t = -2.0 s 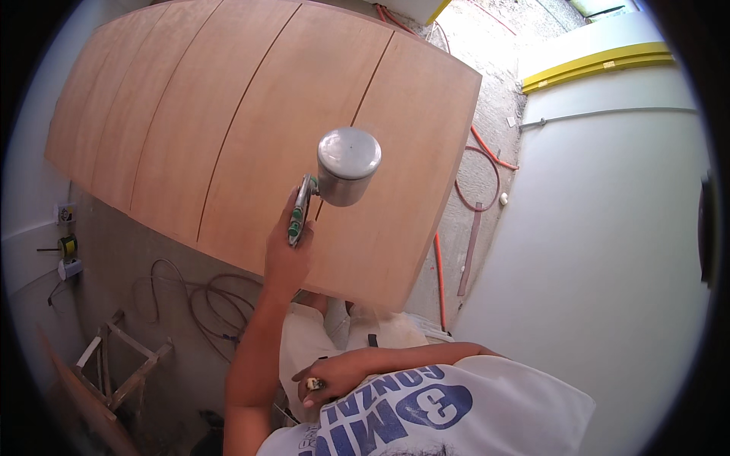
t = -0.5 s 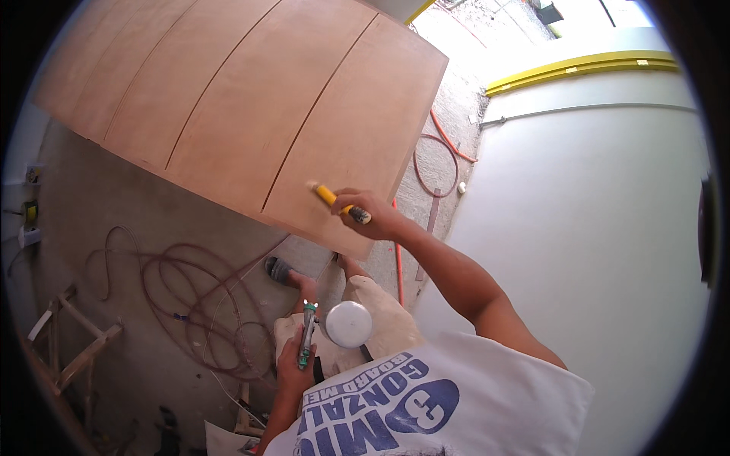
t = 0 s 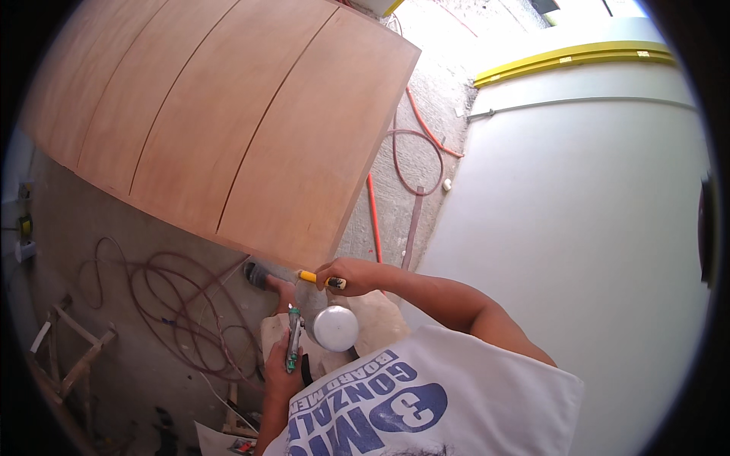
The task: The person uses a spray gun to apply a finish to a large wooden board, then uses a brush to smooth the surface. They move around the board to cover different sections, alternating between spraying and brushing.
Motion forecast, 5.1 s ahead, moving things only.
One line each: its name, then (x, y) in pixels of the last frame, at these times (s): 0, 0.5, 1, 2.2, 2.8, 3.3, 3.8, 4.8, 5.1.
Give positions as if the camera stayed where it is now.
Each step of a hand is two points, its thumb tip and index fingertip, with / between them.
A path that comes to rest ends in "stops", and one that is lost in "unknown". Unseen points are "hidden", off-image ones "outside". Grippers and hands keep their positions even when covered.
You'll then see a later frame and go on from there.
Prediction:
spray gun with silver cup: (323, 332) (339, 329) (322, 336) (294, 219) (316, 152) (312, 140) (325, 168) (334, 224) (325, 257)
yellow-handled paintbrush: (313, 278) (348, 218) (285, 188) (273, 145) (361, 5) outside (396, 1) (381, 44) (291, 175)
left hand: (301, 351)/(287, 327) (321, 346)/(304, 325) (308, 352)/(287, 332) (271, 240)/(254, 216) (298, 163)/(279, 143) (294, 153)/(283, 135) (307, 174)/(295, 157) (311, 231)/(298, 212) (309, 262)/(294, 242)
right hand: (338, 283)/(327, 279) (366, 241)/(353, 235) (285, 226)/(277, 220) (294, 141)/(285, 137) (362, 6)/(358, 5) (376, 4)/(372, 2) (388, 11)/(385, 10) (378, 61)/(375, 57) (310, 177)/(303, 173)

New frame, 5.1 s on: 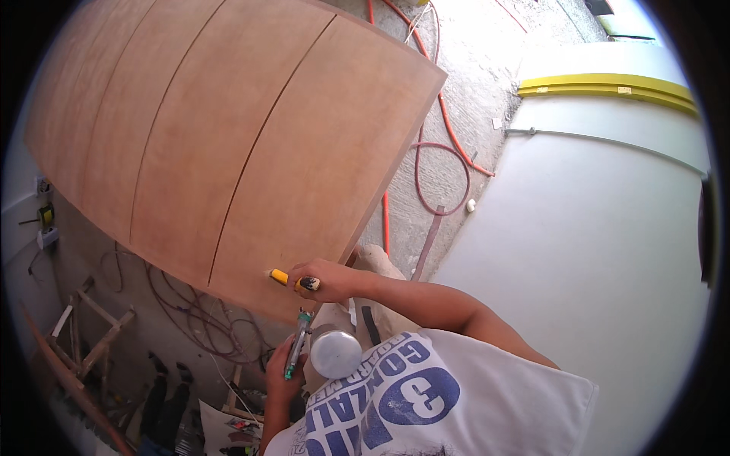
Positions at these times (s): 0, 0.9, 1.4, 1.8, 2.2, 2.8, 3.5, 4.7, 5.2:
spray gun with silver cup: (323, 351) (325, 367) (328, 355) (336, 341) (369, 288) (381, 287) (341, 279) (389, 297) (328, 380)
yellow-handled paintbrush: (285, 278) (300, 302) (298, 276) (429, 69) (441, 63) (474, 27) (393, 59) (466, 54) (329, 309)
left hand: (308, 355)/(294, 335) (308, 376)/(295, 357) (314, 367)/(300, 347) (324, 358)/(309, 335) (357, 308)/(338, 281) (367, 307)/(344, 277) (319, 303)/(303, 261) (366, 310)/(349, 273) (324, 388)/(306, 368)
right hand: (306, 280)/(298, 274) (321, 296)/(314, 292) (320, 278)/(312, 272) (419, 98)/(414, 90) (441, 80)/(435, 70) (468, 46)/(463, 39) (400, 71)/(392, 65) (464, 77)/(459, 65) (352, 320)/(344, 317)

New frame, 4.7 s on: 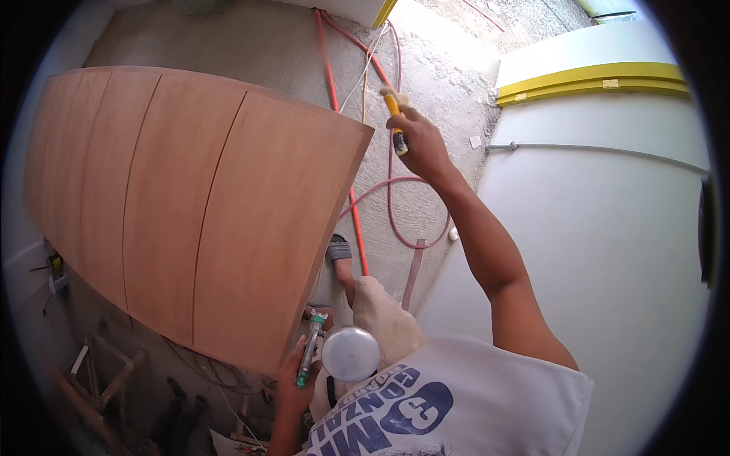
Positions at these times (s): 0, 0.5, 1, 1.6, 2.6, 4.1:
spray gun with silver cup: (338, 353) (308, 410) (299, 432) (282, 437) (245, 435) (249, 426)
yellow-handled paintbrush: (395, 116) (301, 356) (281, 376) (250, 402) (280, 393) (268, 365)
left hand: (319, 363)/(303, 336) (305, 416)/(290, 400) (293, 437)/(278, 425) (281, 444)/(266, 435) (250, 441)/(238, 435) (247, 424)/(236, 413)
right hand: (395, 143)/(388, 132) (320, 364)/(314, 362) (298, 384)/(288, 383) (254, 402)/(251, 399) (277, 396)/(282, 389) (280, 386)/(279, 379)

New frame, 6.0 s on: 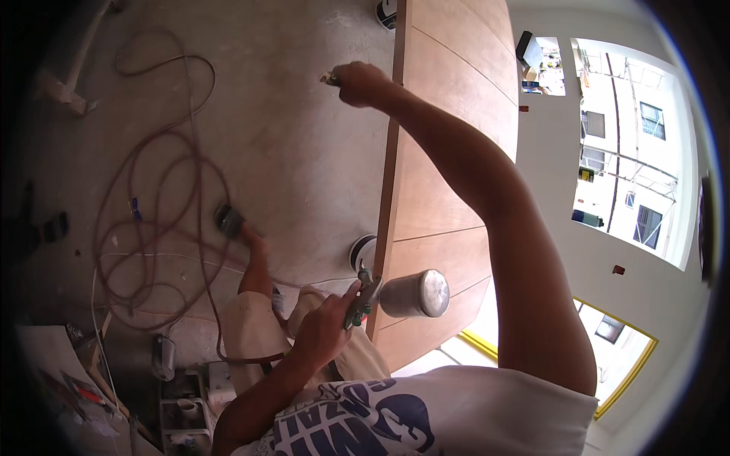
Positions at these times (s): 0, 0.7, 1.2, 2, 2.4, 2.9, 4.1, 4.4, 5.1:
spray gun with silver cup: (395, 296) (422, 201) (438, 73) outside outside outside outside outside (416, 372)
yellow-handled paintbrush: (333, 79) (371, 71) outside outside outside outside outside (307, 81) (183, 364)
left hand: (358, 323)/(364, 283) (369, 237)/(377, 182) (394, 91)/(396, 56) outside outside outside outside outside (435, 353)/(432, 338)
right hand: (361, 99)/(358, 97) (362, 60)/(359, 60) outside outside outside outside outside (303, 62)/(282, 75) (215, 365)/(204, 357)

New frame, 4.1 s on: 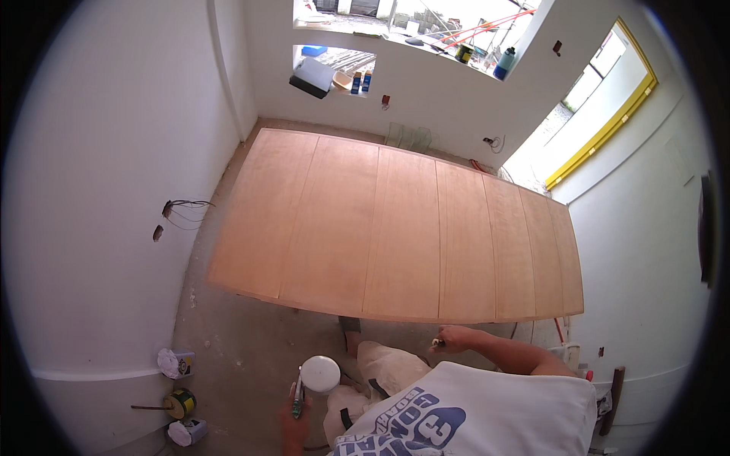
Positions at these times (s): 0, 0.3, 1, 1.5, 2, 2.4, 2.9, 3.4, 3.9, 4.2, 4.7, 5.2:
spray gun with silver cup: (314, 380) (427, 366) (579, 343) (604, 325) (610, 301) (604, 278) (596, 227) (590, 200) (574, 191) (574, 192) (570, 191) (565, 188)
yellow-handled paintbrush: (438, 343) (485, 386) (546, 411) (577, 407) (608, 328) (618, 276) (604, 228) (576, 169) (557, 178) (556, 194) (557, 198) (550, 190)
left hand: (309, 403)/(296, 392) (410, 387)/(402, 365) (576, 348)/(572, 338) (601, 326)/(598, 317) (609, 307)/(605, 299) (605, 287)/(600, 281) (600, 236)/(594, 234) (596, 208)/(591, 210) (581, 195)/(578, 200) (579, 193)/(577, 199) (574, 188)/(573, 195) (569, 184)/(568, 189)
right hand: (427, 352)/(438, 346) (481, 391)/(481, 395) (549, 399)/(545, 402) (575, 400)/(572, 403) (594, 370)/(593, 373) (614, 267)/(613, 270) (602, 221)/(602, 225) (575, 169)/(574, 170) (556, 173)/(554, 175) (553, 190)/(552, 194) (553, 195)/(552, 198) (544, 187)/(543, 191)

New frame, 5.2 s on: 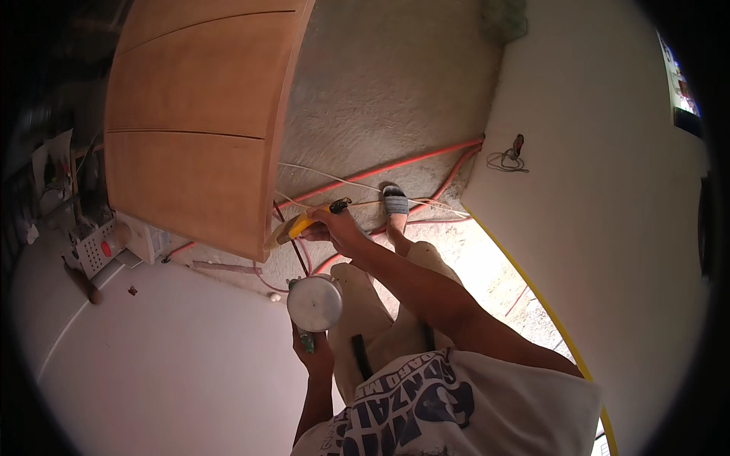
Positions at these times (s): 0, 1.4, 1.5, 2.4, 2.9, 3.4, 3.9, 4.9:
spray gun with silver cup: (311, 308) (364, 334) (363, 334) (321, 183) (330, 185) (344, 96) (356, 44) outside
yellow-handled paintbrush: (302, 225) (287, 271) (275, 246) (331, 46) (356, 13) outside outside outside
left hand: (317, 325)/(307, 315) (364, 340)/(336, 327) (365, 342)/(338, 329) (321, 208)/(300, 195) (327, 211)/(310, 187) (348, 113)/(332, 103) (363, 53)/(349, 51) outside
right hand: (314, 198)/(310, 198) (312, 276)/(300, 276) (302, 271)/(289, 269) (351, 35)/(346, 39) (344, 41)/(337, 28) outside outside outside

